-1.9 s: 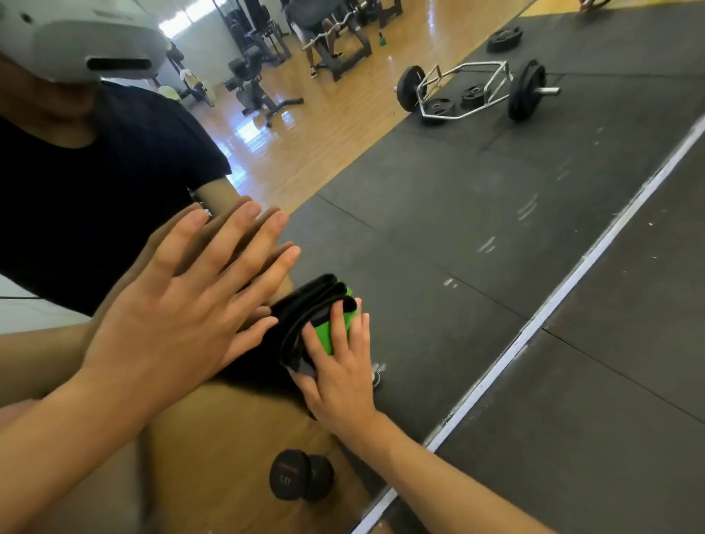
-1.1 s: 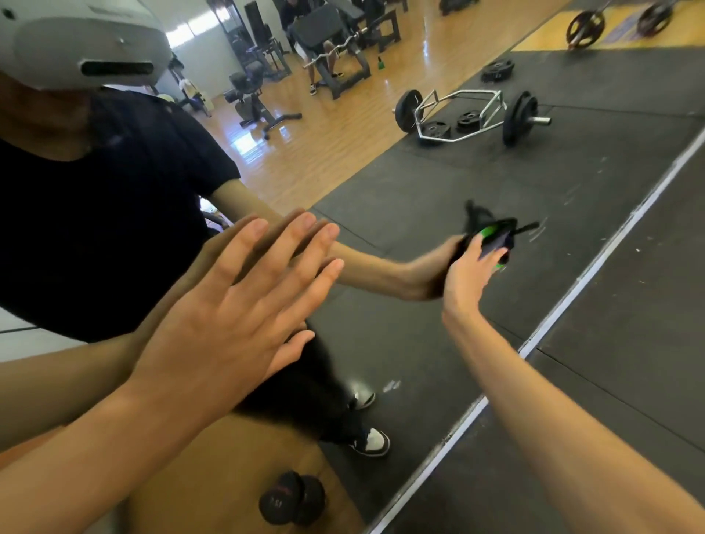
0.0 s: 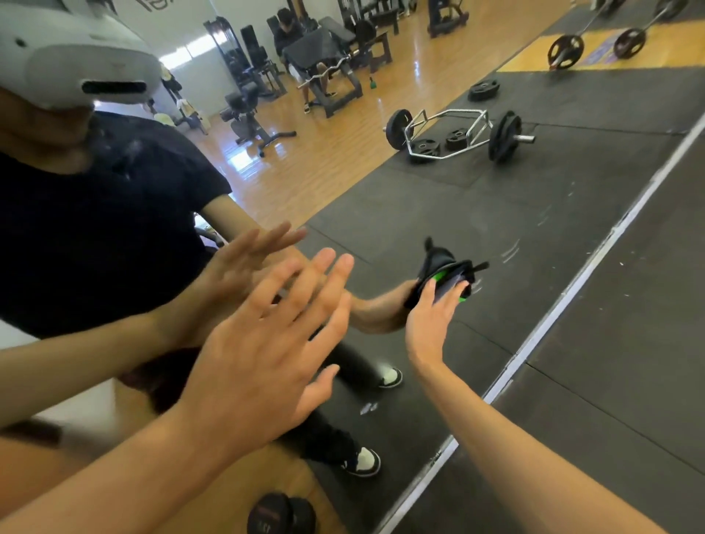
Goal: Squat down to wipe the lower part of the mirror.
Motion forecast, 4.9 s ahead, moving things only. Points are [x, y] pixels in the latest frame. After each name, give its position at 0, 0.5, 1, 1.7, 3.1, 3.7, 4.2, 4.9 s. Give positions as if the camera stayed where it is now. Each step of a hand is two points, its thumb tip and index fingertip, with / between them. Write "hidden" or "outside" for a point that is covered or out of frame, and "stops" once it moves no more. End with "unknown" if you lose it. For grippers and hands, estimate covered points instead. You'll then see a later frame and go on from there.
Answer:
black and green cleaning cloth: [448, 284] [453, 277] [476, 233] [499, 175] [457, 278] [450, 290] [463, 248] [460, 277]
left hand: [321, 347]/[326, 277] [436, 241]/[454, 168] [421, 240]/[445, 173] [423, 229]/[446, 170] stops
right hand: [431, 281]/[462, 279] [441, 268]/[473, 268] [458, 228]/[489, 226] [478, 179]/[520, 164] [432, 287]/[474, 253] [429, 300]/[455, 270] [438, 258]/[472, 221] [440, 279]/[475, 263]

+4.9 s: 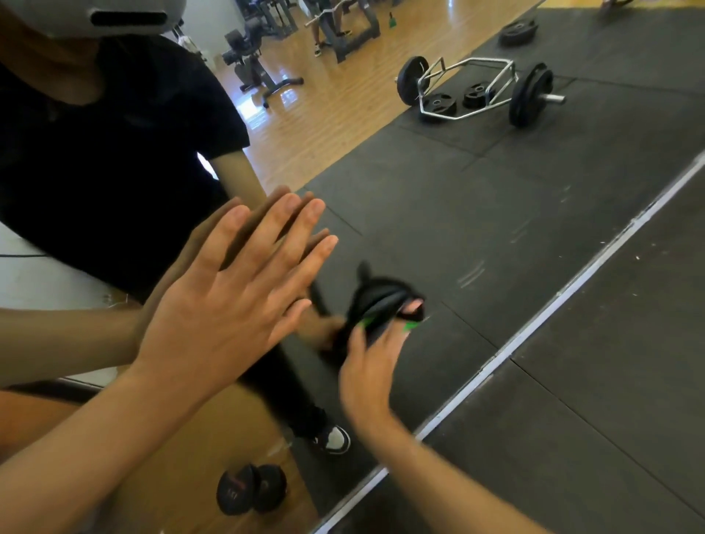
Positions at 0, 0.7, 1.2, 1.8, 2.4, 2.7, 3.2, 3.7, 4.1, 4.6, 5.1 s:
black and green cleaning cloth: [388, 317] [468, 279] [476, 210] [486, 174] [494, 193] [359, 321] [429, 225] [478, 231] [453, 253] [454, 242] [466, 244]
left hand: [306, 286]/[322, 216] [306, 284]/[321, 211] [307, 287]/[324, 214] [308, 285]/[324, 212] [306, 281]/[321, 211] [306, 288]/[323, 221] [301, 276]/[325, 211] [303, 283]/[319, 215] [302, 283]/[322, 214] [360, 269]/[376, 197] [485, 181]/[506, 110]
right hand: [360, 322]/[413, 299] [451, 275]/[479, 280] [455, 214]/[499, 209] [465, 175]/[505, 171] [476, 191]/[513, 195] [324, 337]/[355, 299] [399, 232]/[453, 209] [460, 231]/[497, 228] [431, 253]/[474, 241] [428, 238]/[471, 211] [435, 245]/[477, 217]

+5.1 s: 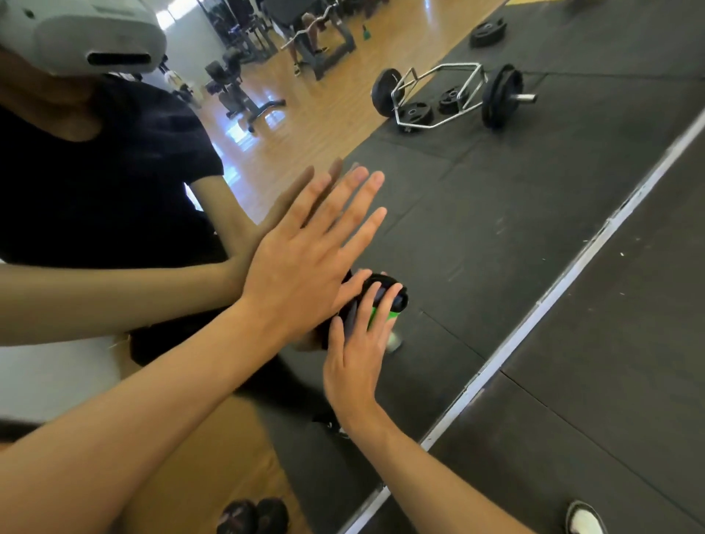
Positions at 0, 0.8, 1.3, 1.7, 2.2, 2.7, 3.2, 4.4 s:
black and green cleaning cloth: [372, 308] [392, 299] [444, 210] [456, 203] [423, 260] [388, 319] [419, 285] [400, 270]
left hand: [369, 255]/[375, 189] [375, 263]/[380, 193] [374, 272]/[376, 189] [356, 256]/[378, 193] [356, 255]/[378, 193] [358, 251]/[374, 193] [360, 248]/[378, 190] [354, 256]/[376, 193]
right hand: [342, 313]/[381, 280] [366, 310]/[394, 278] [420, 217]/[450, 189] [438, 200]/[468, 178] [389, 266]/[427, 231] [356, 333]/[385, 296] [392, 287]/[426, 263] [370, 284]/[393, 249]

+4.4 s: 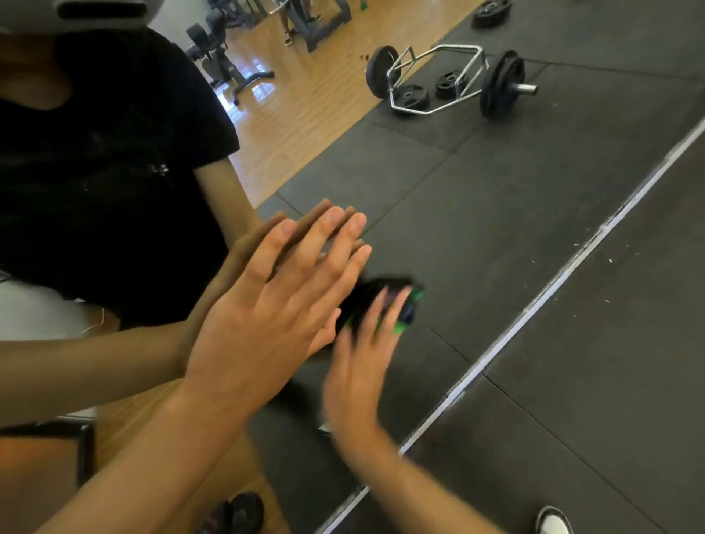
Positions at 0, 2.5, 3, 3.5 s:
black and green cleaning cloth: [384, 310] hidden hidden [397, 334]

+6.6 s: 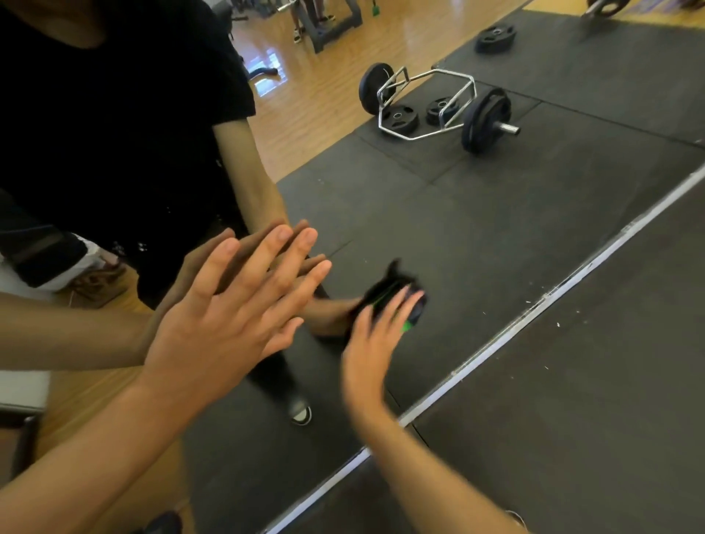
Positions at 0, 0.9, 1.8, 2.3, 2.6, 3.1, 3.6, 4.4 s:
black and green cleaning cloth: [394, 308] [469, 237] [341, 348] [329, 349] [434, 267] [419, 272] [376, 310] [400, 284]
right hand: [379, 305]/[398, 288] [452, 231]/[484, 215] [316, 356]/[348, 321] [296, 351]/[331, 319] [406, 276]/[431, 257] [399, 267]/[435, 241] [346, 311]/[365, 289] [374, 299]/[387, 279]

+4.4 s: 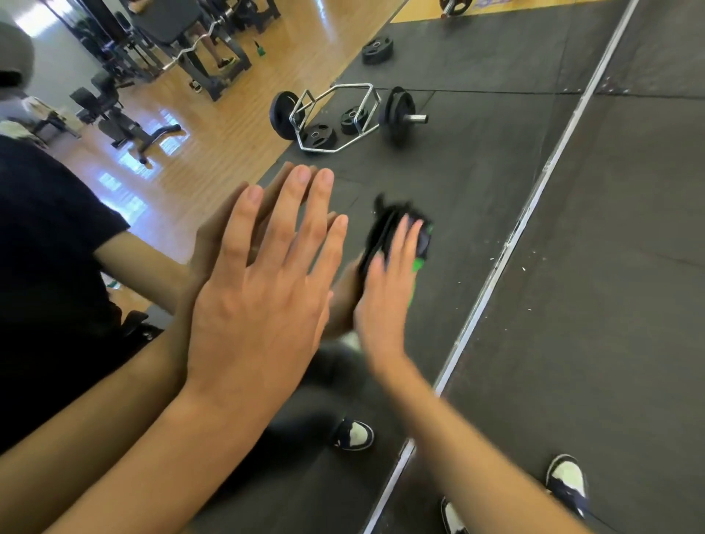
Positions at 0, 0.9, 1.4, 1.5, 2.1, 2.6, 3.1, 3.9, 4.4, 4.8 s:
black and green cleaning cloth: [402, 242] [407, 207] [422, 250] [442, 218] [434, 234] [438, 228] [430, 265] [479, 155] [441, 226] [455, 192]
left hand: [332, 280]/[339, 201] [322, 276]/[333, 201] [319, 277]/[328, 204] [318, 280]/[327, 205] [416, 205]/[414, 134] [423, 195]/[447, 109] [422, 196]/[445, 112] [419, 191]/[441, 109] [424, 187]/[443, 108] [419, 182]/[441, 107]
right hand: [384, 263]/[386, 246] [383, 225]/[402, 181] [405, 254]/[408, 230] [431, 220]/[439, 201] [412, 239]/[433, 211] [425, 227]/[417, 219] [409, 271]/[432, 240] [473, 162]/[457, 161] [421, 237]/[416, 229] [433, 204]/[449, 178]

